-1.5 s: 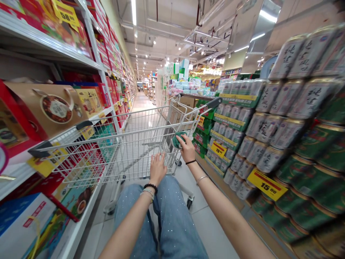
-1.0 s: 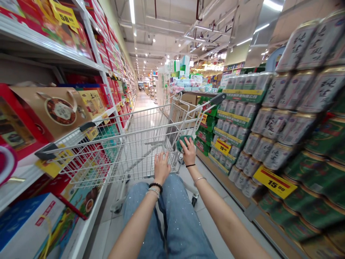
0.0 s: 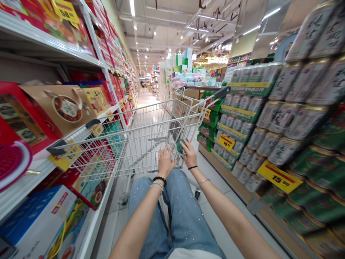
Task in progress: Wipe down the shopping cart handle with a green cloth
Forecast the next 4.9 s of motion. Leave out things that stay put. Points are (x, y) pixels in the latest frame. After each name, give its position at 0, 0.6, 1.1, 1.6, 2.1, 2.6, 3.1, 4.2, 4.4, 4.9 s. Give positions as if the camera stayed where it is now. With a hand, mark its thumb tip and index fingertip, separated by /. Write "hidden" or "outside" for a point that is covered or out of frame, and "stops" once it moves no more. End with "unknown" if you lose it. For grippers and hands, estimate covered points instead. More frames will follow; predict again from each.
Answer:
green cloth: (181, 147) (180, 146) (172, 151) (170, 139) (173, 133) (168, 140) (164, 150) (159, 154) (160, 143) (157, 149)
left hand: (171, 161)/(172, 148) (167, 161)/(171, 150) (150, 165)/(152, 153) (154, 161)/(156, 150) (156, 162)/(157, 150) (156, 165)/(157, 151) (152, 166)/(154, 153) (145, 167)/(146, 153) (145, 168)/(147, 154) (147, 170)/(148, 155)
right hand: (187, 153)/(179, 142) (185, 155)/(177, 144) (178, 158)/(168, 148) (174, 145)/(165, 138) (178, 141)/(170, 131) (173, 148)/(164, 138) (172, 155)/(162, 145) (165, 156)/(155, 150) (165, 148)/(155, 140) (163, 154)/(153, 148)

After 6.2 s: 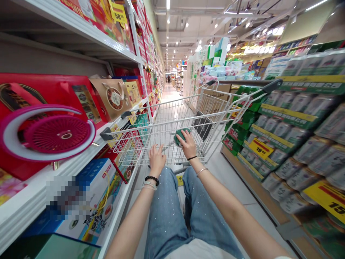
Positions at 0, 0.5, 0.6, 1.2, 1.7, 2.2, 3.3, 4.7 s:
green cloth: (181, 137) (177, 134) (177, 139) (173, 142) (173, 138) (172, 138) (183, 140) (193, 146)
right hand: (184, 142)/(176, 136) (182, 142)/(173, 134) (180, 145)/(172, 138) (176, 146)/(168, 139) (177, 146)/(168, 138) (178, 144)/(168, 136) (188, 147)/(181, 137) (200, 150)/(190, 146)

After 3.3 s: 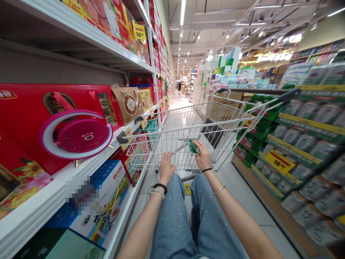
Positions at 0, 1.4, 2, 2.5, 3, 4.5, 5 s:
green cloth: (194, 147) (203, 154) (206, 151) (192, 155) (189, 153) (185, 147) (185, 146)
metal wire shopping cart: (191, 137) (190, 137) (200, 136) (198, 135) (197, 135) (200, 136) (201, 136)
right hand: (198, 154)/(191, 143) (210, 159)/(200, 154) (213, 160)/(204, 146) (196, 158)/(188, 151) (192, 157)/(183, 150) (189, 152)/(181, 146) (189, 151)/(181, 145)

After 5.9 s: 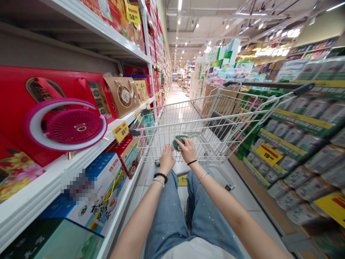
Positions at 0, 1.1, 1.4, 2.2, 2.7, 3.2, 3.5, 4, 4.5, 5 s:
green cloth: (180, 142) (175, 140) (178, 146) (174, 140) (172, 143) (168, 145) stops
left hand: (169, 159)/(172, 145) (160, 159)/(161, 145) (163, 158)/(163, 144) (164, 160)/(166, 145) (158, 158)/(159, 146) (153, 159)/(155, 147) (153, 160)/(155, 147) (157, 161)/(159, 148) (160, 162)/(162, 148) (161, 162)/(164, 149)
right hand: (183, 146)/(175, 140) (179, 144)/(172, 137) (181, 148)/(174, 143) (178, 145)/(171, 138) (177, 147)/(168, 141) (173, 149)/(164, 143) stops

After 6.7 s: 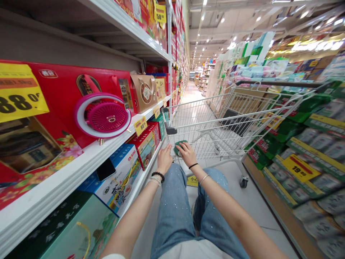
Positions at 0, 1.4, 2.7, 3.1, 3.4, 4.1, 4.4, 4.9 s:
green cloth: (180, 147) (197, 137) (191, 134) (191, 136) (191, 138) (195, 134) (196, 133) (211, 134)
metal wire shopping cart: (219, 127) (220, 125) (216, 124) (216, 124) (216, 123) (213, 122) (212, 122) (210, 123)
left hand: (168, 156)/(172, 146) (183, 142)/(187, 129) (177, 143)/(184, 130) (178, 143)/(184, 130) (178, 142)/(181, 131) (184, 138)/(188, 126) (185, 140)/(188, 127) (185, 141)/(188, 128)
right hand: (182, 150)/(175, 146) (201, 141)/(193, 135) (196, 139)/(188, 133) (196, 140)/(188, 134) (197, 141)/(188, 135) (200, 138)/(191, 131) (202, 137)/(194, 130) (216, 139)/(209, 134)

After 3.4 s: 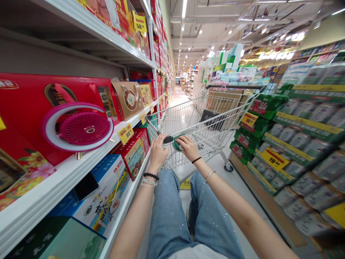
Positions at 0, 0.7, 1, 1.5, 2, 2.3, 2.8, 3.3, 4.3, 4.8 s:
green cloth: (178, 142) (181, 138) (182, 137) (197, 137) (195, 137) (192, 140) (188, 145) (191, 145) (171, 140) (175, 140)
metal wire shopping cart: (199, 127) (197, 126) (195, 125) (194, 127) (196, 127) (199, 129) (209, 132) (218, 136) (215, 136) (214, 135)
left hand: (165, 148)/(167, 136) (171, 144)/(174, 131) (172, 145)/(173, 132) (172, 146)/(173, 133) (167, 147)/(171, 134) (162, 148)/(166, 135) (157, 147)/(159, 135) (159, 144)/(161, 133) (158, 146)/(161, 134) (160, 150)/(163, 137)
right hand: (183, 145)/(174, 140) (186, 141)/(178, 136) (188, 140)/(180, 134) (202, 141)/(195, 137) (200, 138)/(194, 137) (197, 142)/(190, 140) (193, 147)/(187, 145) (196, 147)/(189, 144) (172, 144)/(165, 139) (176, 145)/(168, 141)

